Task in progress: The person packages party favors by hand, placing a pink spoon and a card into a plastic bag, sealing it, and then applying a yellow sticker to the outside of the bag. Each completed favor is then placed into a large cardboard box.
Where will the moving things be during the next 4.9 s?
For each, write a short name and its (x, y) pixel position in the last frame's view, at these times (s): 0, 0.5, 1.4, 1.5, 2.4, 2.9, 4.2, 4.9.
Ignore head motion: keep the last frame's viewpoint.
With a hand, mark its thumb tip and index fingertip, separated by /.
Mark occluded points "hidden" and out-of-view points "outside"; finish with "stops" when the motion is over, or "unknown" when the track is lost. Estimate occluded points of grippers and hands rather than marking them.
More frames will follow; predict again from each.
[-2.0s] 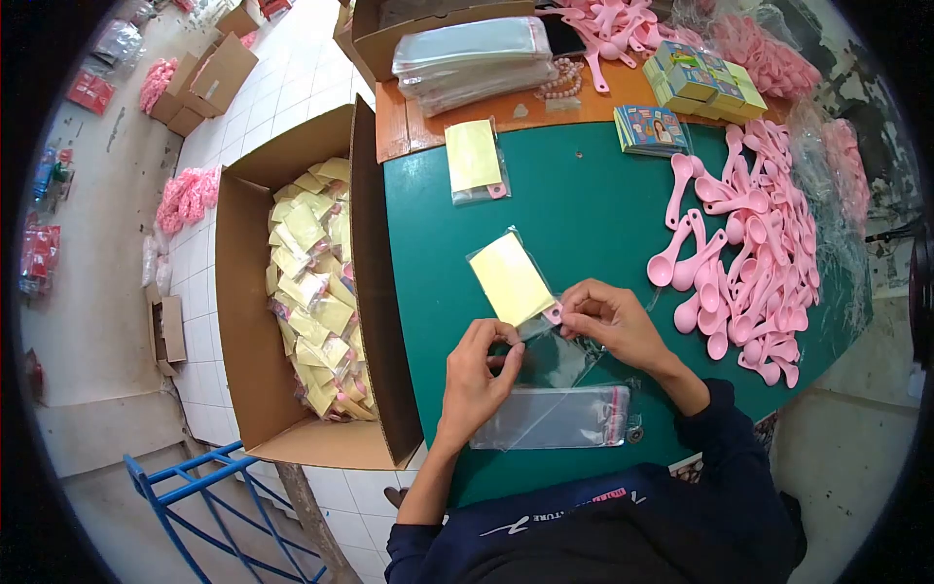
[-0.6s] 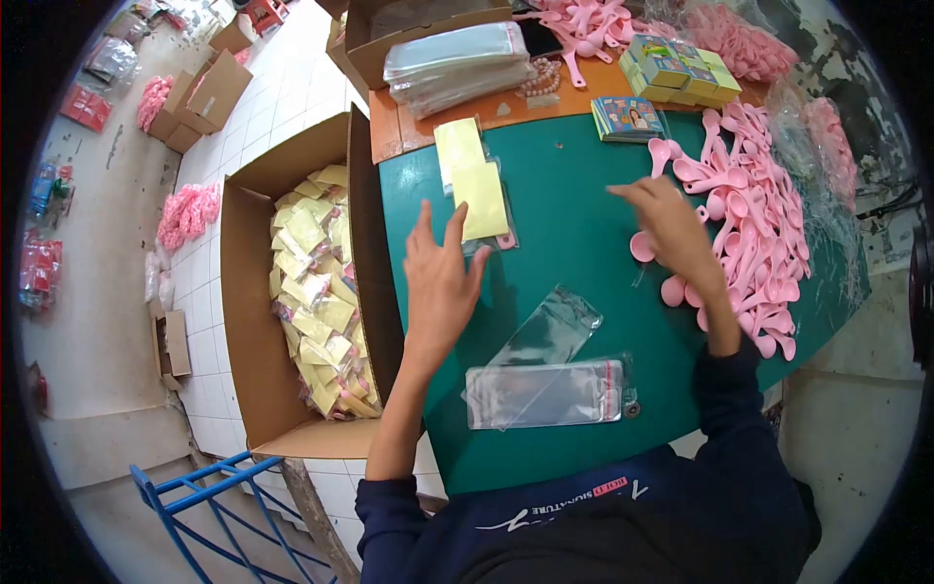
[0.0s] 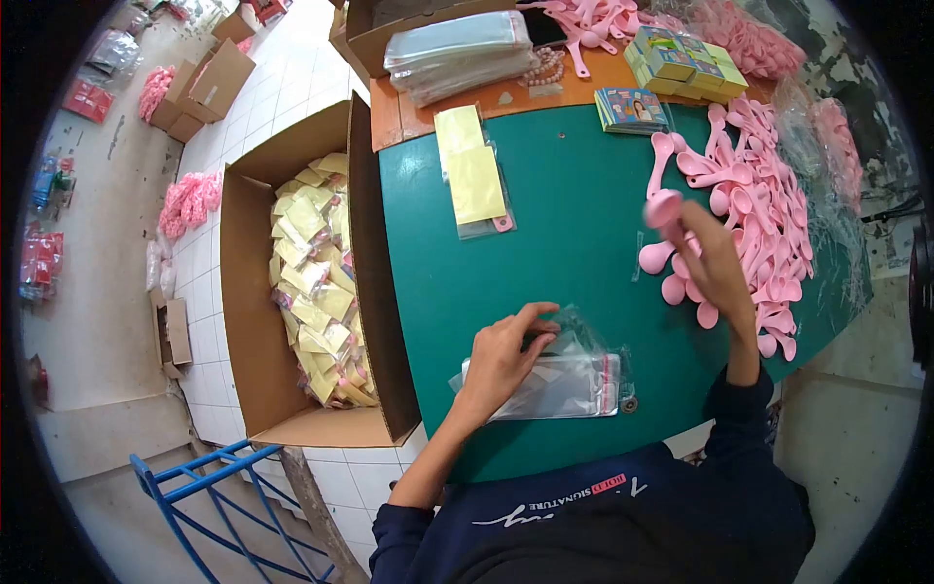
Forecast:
clear plastic bag: (552, 340) (542, 351) (571, 360) (573, 349) (524, 337) (554, 366) (573, 384) (575, 335)
pink plastic spoon: (673, 226) (634, 329) (590, 336) (593, 324) (516, 362) (542, 371) (566, 387) (571, 344)
printed card with yellow back: (630, 108) (630, 108) (630, 108) (630, 108) (636, 101) (598, 325) (593, 358) (564, 323)
left hand: (553, 337)/(550, 315) (528, 339)/(517, 334) (569, 339)/(576, 296) (559, 313)/(572, 282) (496, 303)/(532, 305) (546, 318)/(550, 340) (581, 357)/(572, 302) (527, 346)/(516, 289)
right hand: (665, 236)/(663, 221) (659, 329)/(651, 309) (611, 325)/(634, 277) (616, 311)/(640, 265) (662, 98)/(669, 99) (638, 301)/(638, 286) (591, 374)/(593, 354) (599, 328)/(616, 321)

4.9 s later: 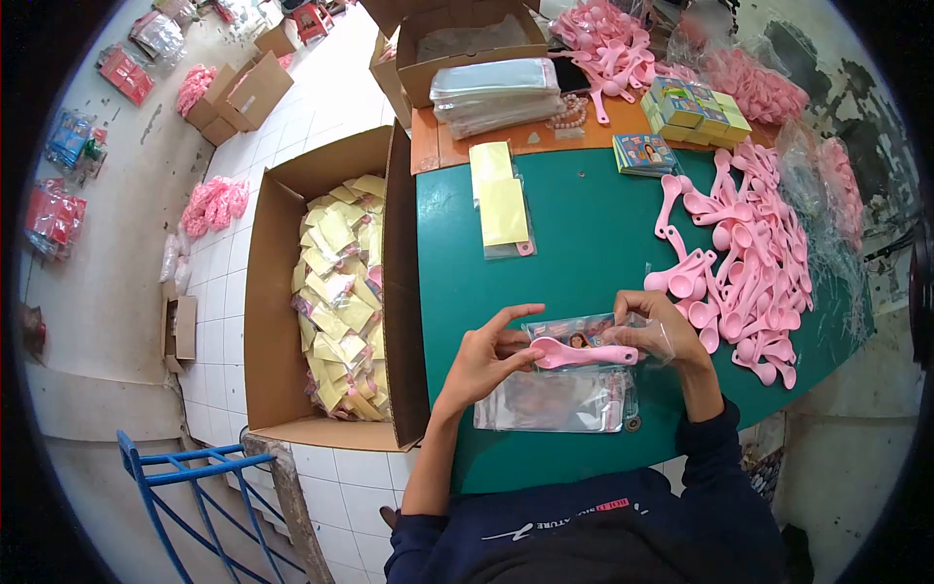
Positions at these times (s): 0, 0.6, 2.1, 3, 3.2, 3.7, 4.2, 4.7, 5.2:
clear plastic bag: (587, 342) (549, 293) (553, 303) (558, 297) (558, 293) (555, 294) (551, 293) (552, 293) (533, 188)
pink plastic spoon: (582, 353) hidden (569, 334) (579, 322) (580, 323) (583, 328) (579, 327) (581, 327) (547, 217)
printed card with yellow back: (576, 336) (550, 279) (552, 292) (555, 285) (556, 285) (553, 290) (550, 289) (552, 290) (532, 183)
clear plastic bag: hidden hidden (582, 355) (582, 355) (582, 355) hidden hidden hidden (503, 266)
left hand: (541, 354)/(534, 303) (528, 344)/(519, 304) (538, 359)/(562, 351) (526, 355)/(529, 325) (543, 357)/(545, 335) (551, 344)/(546, 339) (546, 341)/(531, 327) (544, 345)/(536, 306) (514, 269)/(511, 238)
right hand: (608, 338)/(624, 334) (569, 366)/(565, 346) (795, 192)/(794, 180) (595, 340)/(595, 328) (597, 339)/(596, 330) (594, 323)/(595, 321) (591, 315)/(597, 314) (590, 319)/(582, 283) (667, 245)/(671, 225)

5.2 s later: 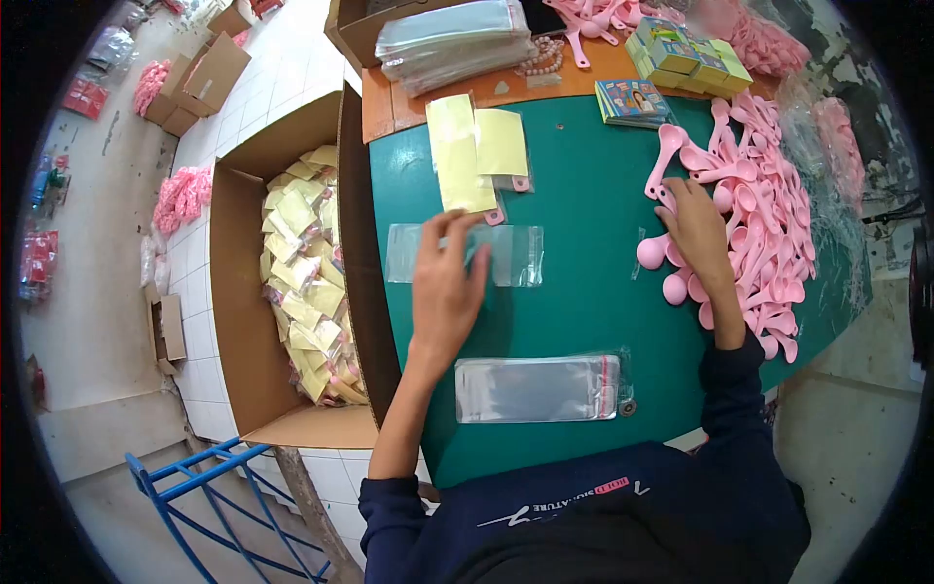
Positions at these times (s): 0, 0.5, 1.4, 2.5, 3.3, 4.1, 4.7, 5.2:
clear plastic bag: (467, 254) (493, 300) (540, 350) (563, 335) (512, 303) (561, 369) (563, 371) (589, 329)
pink plastic spoon: (684, 244) (647, 250) (623, 284) (601, 293) (512, 330) (558, 373) (552, 377) (573, 316)
printed card with yellow back: (633, 101) (633, 101) (633, 101) (633, 101) (632, 96) (590, 341) (564, 356) (576, 313)
left hand: (484, 248)/(478, 213) (528, 297)/(518, 261) (579, 347)/(567, 292) (550, 306)/(582, 307) (497, 262)/(535, 260) (578, 342)/(579, 264) (521, 398)/(511, 308) (508, 358)/(485, 305)
right hand: (663, 208)/(667, 184) (680, 237)/(682, 216) (656, 259)/(659, 222) (628, 270)/(649, 229) (659, 83)/(678, 78) (606, 349)/(595, 317) (609, 357)/(614, 338) (610, 335)/(624, 322)

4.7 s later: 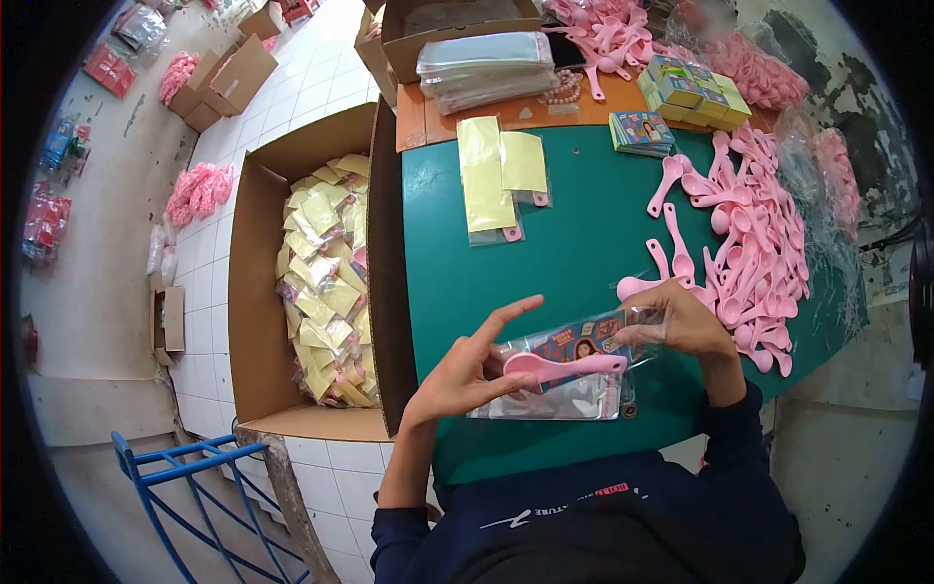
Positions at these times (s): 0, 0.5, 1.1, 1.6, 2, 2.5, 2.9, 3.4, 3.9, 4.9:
clear plastic bag: (576, 352) (599, 313) (547, 337) (549, 329) (549, 335) (556, 331) (548, 335) (555, 348) (556, 340) (553, 282)
pink plastic spoon: (563, 366) (584, 308) (567, 365) (561, 356) (560, 359) (559, 362) (558, 364) (575, 368) (580, 378) (580, 330)
printed card with yellow back: (576, 343) (588, 302) (548, 320) (545, 313) (547, 320) (554, 319) (547, 319) (549, 327) (555, 333) (552, 278)
left hand: (536, 381)/(530, 299) (523, 349)/(504, 300) (537, 397)/(521, 342) (525, 400)/(512, 354) (531, 405)/(509, 355) (539, 389)/(536, 347) (533, 392)/(552, 380) (526, 415)/(533, 380) (547, 398)/(540, 392) (544, 340)/(532, 289)
right hand: (616, 350)/(620, 333) (618, 326)/(630, 315) (579, 342)/(581, 301) (567, 390)/(564, 358) (549, 416)/(550, 397) (552, 415)/(553, 402) (779, 241)/(771, 220) (577, 386)/(587, 372) (590, 381)/(594, 377) (612, 328)/(609, 286)

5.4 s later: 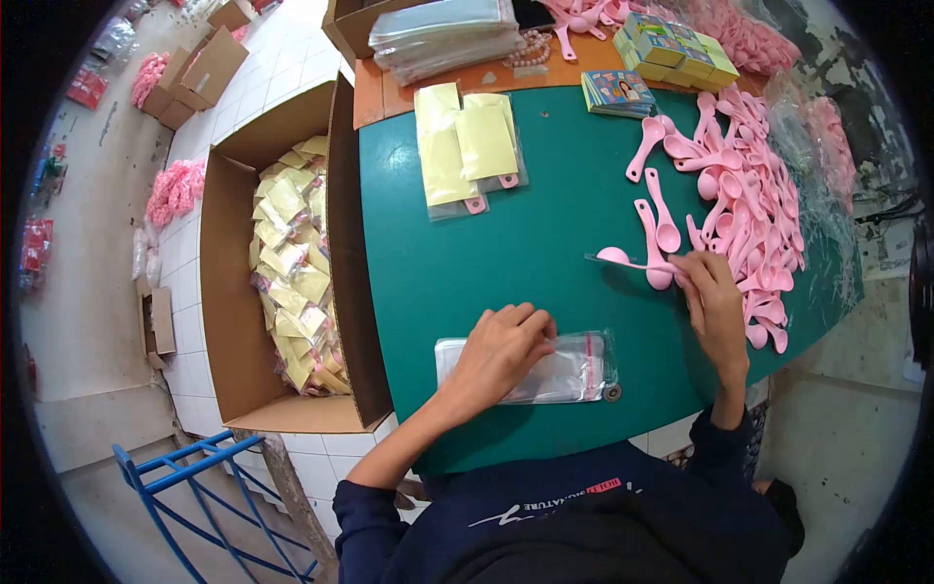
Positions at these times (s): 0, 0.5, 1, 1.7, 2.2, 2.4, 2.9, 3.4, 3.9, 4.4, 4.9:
clear plastic bag: (525, 368) (535, 368) (527, 361) (527, 362) (540, 355) (541, 363) (542, 334) (523, 316) (531, 361) (547, 351) (560, 366)
pink plastic spoon: (639, 264) (619, 344) (611, 308) (605, 304) (582, 329) (568, 351) (531, 370) (519, 345) (528, 367) (531, 361) (551, 379)
printed card with yellow back: (617, 91) (617, 91) (617, 91) (617, 91) (617, 91) (617, 91) (617, 91) (625, 91) (598, 300) (591, 326) (576, 346)
left hand: (551, 350)/(549, 332) (534, 347)/(517, 339) (530, 343)/(528, 314) (543, 345)/(540, 301) (546, 356)/(541, 301) (552, 360)/(555, 298) (531, 311)/(557, 300) (511, 294)/(539, 282) (543, 321)/(566, 328) (554, 331)/(567, 319) (540, 370)/(548, 301)
right hand: (680, 280)/(678, 261) (659, 319)/(664, 308) (675, 292)/(680, 280) (670, 277)/(671, 263) (626, 298)/(630, 279) (596, 315)/(604, 291) (617, 155)/(597, 173) (637, 76)/(643, 69) (621, 279)/(621, 259) (609, 324)/(617, 299) (604, 343)/(609, 328)

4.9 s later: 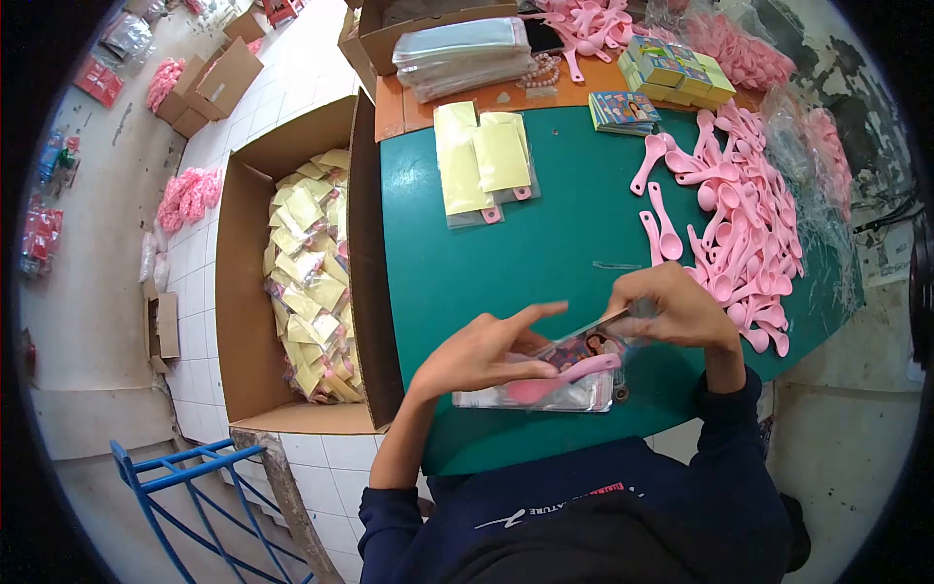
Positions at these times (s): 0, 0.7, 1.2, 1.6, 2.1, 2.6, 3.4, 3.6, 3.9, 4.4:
clear plastic bag: (572, 362) (587, 342) (532, 294) (535, 285) (526, 296) (527, 301) (525, 304) (525, 301) (534, 308) (533, 309)
pink plastic spoon: (563, 375) (574, 356) (557, 316) (561, 308) (547, 324) (552, 330) (546, 333) (547, 330) (559, 335) (560, 347)
printed card with yellow back: (587, 345) (572, 334) (524, 275) (528, 268) (522, 277) (524, 283) (522, 285) (523, 278) (531, 287) (531, 297)
left hand: (553, 365)/(560, 302) (534, 372)/(529, 293) (525, 336)/(494, 277) (537, 371)/(503, 307) (524, 374)/(497, 316) (516, 367)/(505, 325) (522, 373)/(531, 360) (522, 371)/(535, 360) (498, 381)/(509, 357) (521, 374)/(515, 365)
right hand: (613, 337)/(618, 324) (609, 329)/(607, 320) (566, 334)/(564, 284) (565, 312)/(562, 276) (563, 341)/(563, 309) (546, 388)/(541, 371) (732, 193)/(737, 173) (601, 346)/(597, 304) (574, 351)/(574, 339) (575, 350)/(577, 344)

